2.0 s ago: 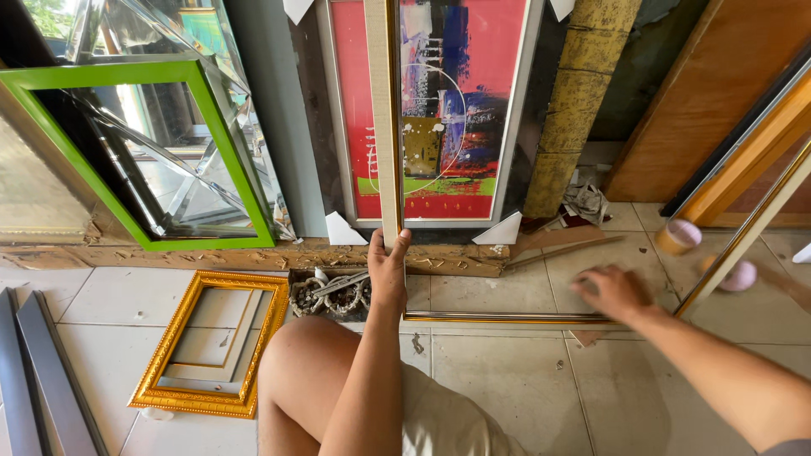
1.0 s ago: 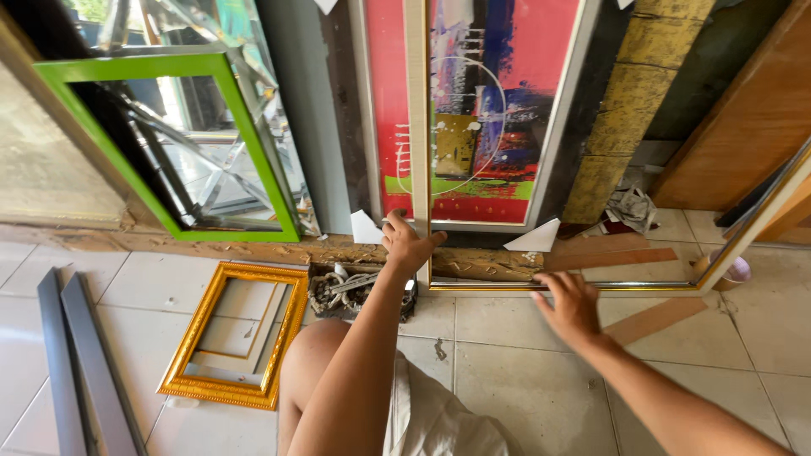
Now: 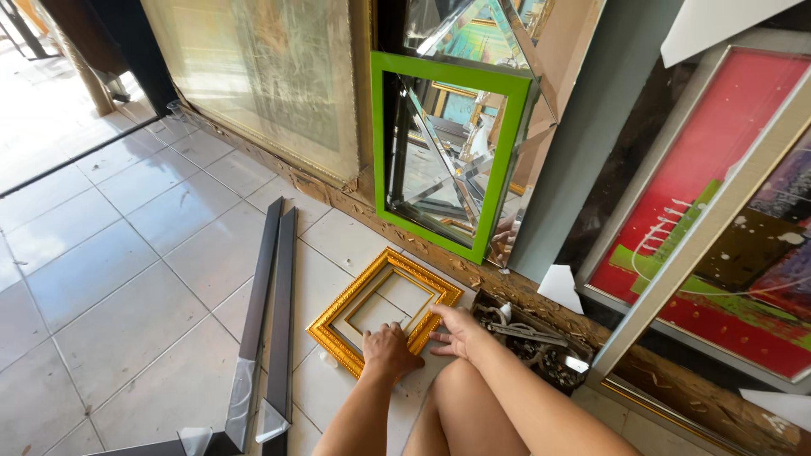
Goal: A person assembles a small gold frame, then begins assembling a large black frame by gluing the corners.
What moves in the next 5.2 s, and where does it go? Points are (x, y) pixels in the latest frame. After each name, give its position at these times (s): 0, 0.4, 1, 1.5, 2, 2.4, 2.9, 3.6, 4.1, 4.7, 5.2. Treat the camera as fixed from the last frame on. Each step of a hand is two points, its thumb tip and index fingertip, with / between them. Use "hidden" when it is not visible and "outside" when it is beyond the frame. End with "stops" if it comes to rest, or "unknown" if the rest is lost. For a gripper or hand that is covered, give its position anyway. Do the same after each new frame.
small ornate gold frame: (384, 313) (398, 272) (761, 396) (803, 425) (617, 434) stops
green picture frame: (446, 158) (446, 158) (446, 158) (446, 158) (446, 158) (430, 210) (435, 165) (316, 290) stops
small white glue bottle: (327, 358) (327, 358) (327, 358) (327, 358) (327, 358) (327, 358) (327, 358) (327, 358) (336, 344) (346, 329) (304, 388)
left hand: (427, 363)/(397, 333) (433, 328)/(411, 299) (569, 325)/(543, 285) (633, 433)/(626, 375) (564, 351)/(551, 319) (387, 326)/(384, 313) (392, 349)/(390, 336) (322, 416)/(319, 400) outside/(299, 447) outside/(302, 449) (306, 455)/(305, 442)
right hand: (427, 304)/(452, 310) (403, 278)/(413, 279) (725, 374)/(708, 342) (785, 425)/(783, 392) (587, 328)/(582, 349) (451, 242)/(457, 248) (477, 202)/(486, 216) (297, 353)/(294, 334) (310, 367)/(307, 357) (340, 339)/(336, 310) (441, 274)/(468, 253)

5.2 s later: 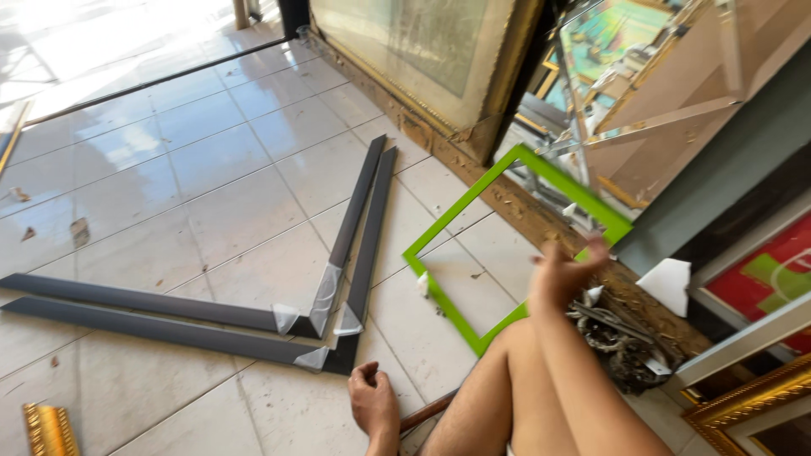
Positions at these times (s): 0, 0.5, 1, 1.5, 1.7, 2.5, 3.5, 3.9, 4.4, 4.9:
green picture frame: (513, 247) (476, 260) (499, 202) (556, 159) (573, 139) stops
small white glue bottle: (423, 285) (423, 285) (423, 285) (423, 285) (423, 285) (423, 285) (423, 285) (421, 289) (419, 294) (455, 279)
left hand: (377, 377)/(377, 366) (435, 350)/(425, 332) (427, 371)/(425, 351) (431, 388)/(433, 367) (433, 389)/(433, 366) (433, 389)/(431, 365) (428, 384)/(431, 365) (363, 377)/(365, 361) (337, 376)/(335, 362) (266, 388)/(263, 370)
right hand: (553, 250)/(588, 237) (553, 245)/(560, 255) (560, 196)/(562, 203) (603, 147)/(608, 153) (633, 124)/(632, 134) (631, 171)/(680, 149) (502, 234)/(501, 231) (384, 333)/(370, 340) (407, 289)/(401, 275) (449, 283)/(458, 256)

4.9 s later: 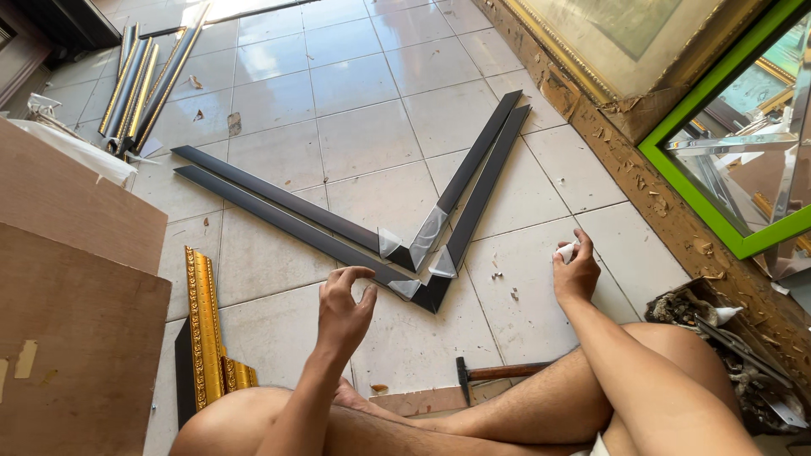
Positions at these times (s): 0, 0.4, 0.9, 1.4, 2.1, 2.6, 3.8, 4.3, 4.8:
black frame molding strip: (291, 229) (291, 229) (291, 229) (301, 216) (296, 222) (296, 221) (300, 219) stops
left hand: (372, 290)/(372, 274) (394, 262)/(392, 252) (409, 299)/(403, 285) (421, 305)/(420, 276) (421, 313)/(418, 281) (424, 313)/(421, 283) (439, 308)/(439, 274) (441, 306)/(439, 273) (447, 318)/(450, 282)
right hand: (556, 255)/(577, 229) (570, 264)/(599, 243) (461, 278)/(462, 262) (462, 260)/(466, 249) (481, 245)/(475, 251) (515, 231)/(493, 246) (510, 224)/(500, 236) (481, 237)/(487, 231) (478, 251)/(477, 234)

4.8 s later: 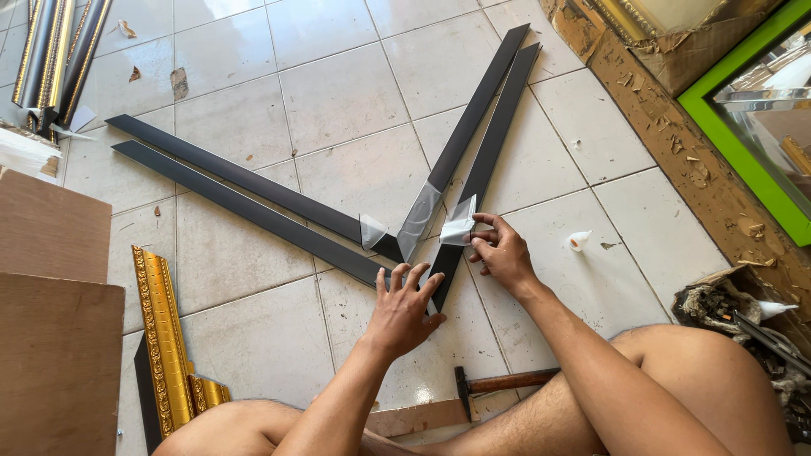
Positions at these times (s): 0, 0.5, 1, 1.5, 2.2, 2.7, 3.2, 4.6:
black frame molding strip: (488, 165) (484, 168) (484, 168) (483, 171) (482, 176) stops
black frame molding strip: (260, 215) (260, 215) (251, 221) (258, 220) (253, 221) (253, 221) (254, 222) (248, 227)
left hand: (440, 319)/(443, 277) (461, 321)/(455, 279) (430, 275)/(421, 286) (429, 271)/(424, 270) (428, 285)/(433, 283) (427, 280)/(433, 281) (426, 283)/(431, 280) (411, 312)/(406, 283)
right hand: (475, 241)/(473, 218) (499, 242)/(496, 216) (488, 230)/(487, 230) (454, 251)/(474, 208) (447, 292)/(447, 264) (473, 228)/(454, 244) (459, 267)/(456, 313) (436, 331)/(449, 334)

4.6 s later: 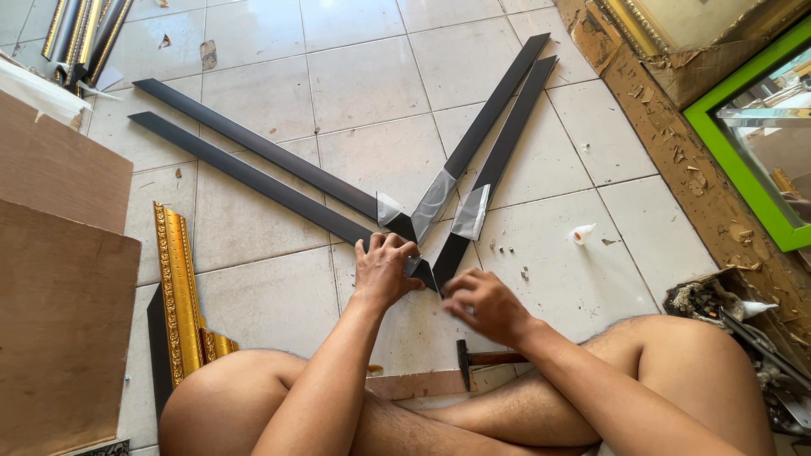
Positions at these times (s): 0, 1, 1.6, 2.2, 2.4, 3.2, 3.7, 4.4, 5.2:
left hand: (418, 288)/(416, 260) (430, 290)/(427, 264) (431, 292)/(431, 263) (432, 290)/(437, 262) (434, 292)/(438, 263) (434, 293)/(434, 266) (424, 265)/(415, 265) (436, 293)/(434, 267) (436, 294)/(435, 266)
right hand: (443, 305)/(453, 310) (453, 255)/(459, 280) (457, 253)/(459, 282) (455, 259)/(457, 284) stops

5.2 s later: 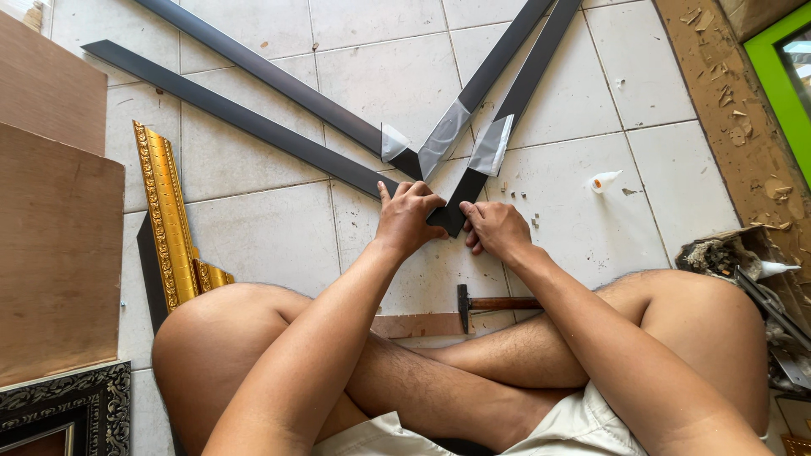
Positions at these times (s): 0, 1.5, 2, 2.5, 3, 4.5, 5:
small white glue bottle: (603, 182) (603, 182) (603, 182) (603, 182) (603, 182) (506, 228) (502, 228)
black frame molding strip: (513, 104) (525, 91) (524, 91) (524, 90) (525, 92) (527, 86) (526, 85)
left hand: (442, 237)/(443, 207) (449, 228)/(451, 199) (448, 227)/(449, 199) (448, 227)/(450, 198) (453, 229)/(473, 209) (451, 227)/(469, 215) (450, 226)/(469, 215)
right hand: (466, 202)/(465, 231) (470, 196)/(469, 223) (468, 198)/(467, 223) (468, 196)/(467, 223) (480, 222)/(479, 218) (520, 193)/(495, 219) (509, 199)/(490, 221)

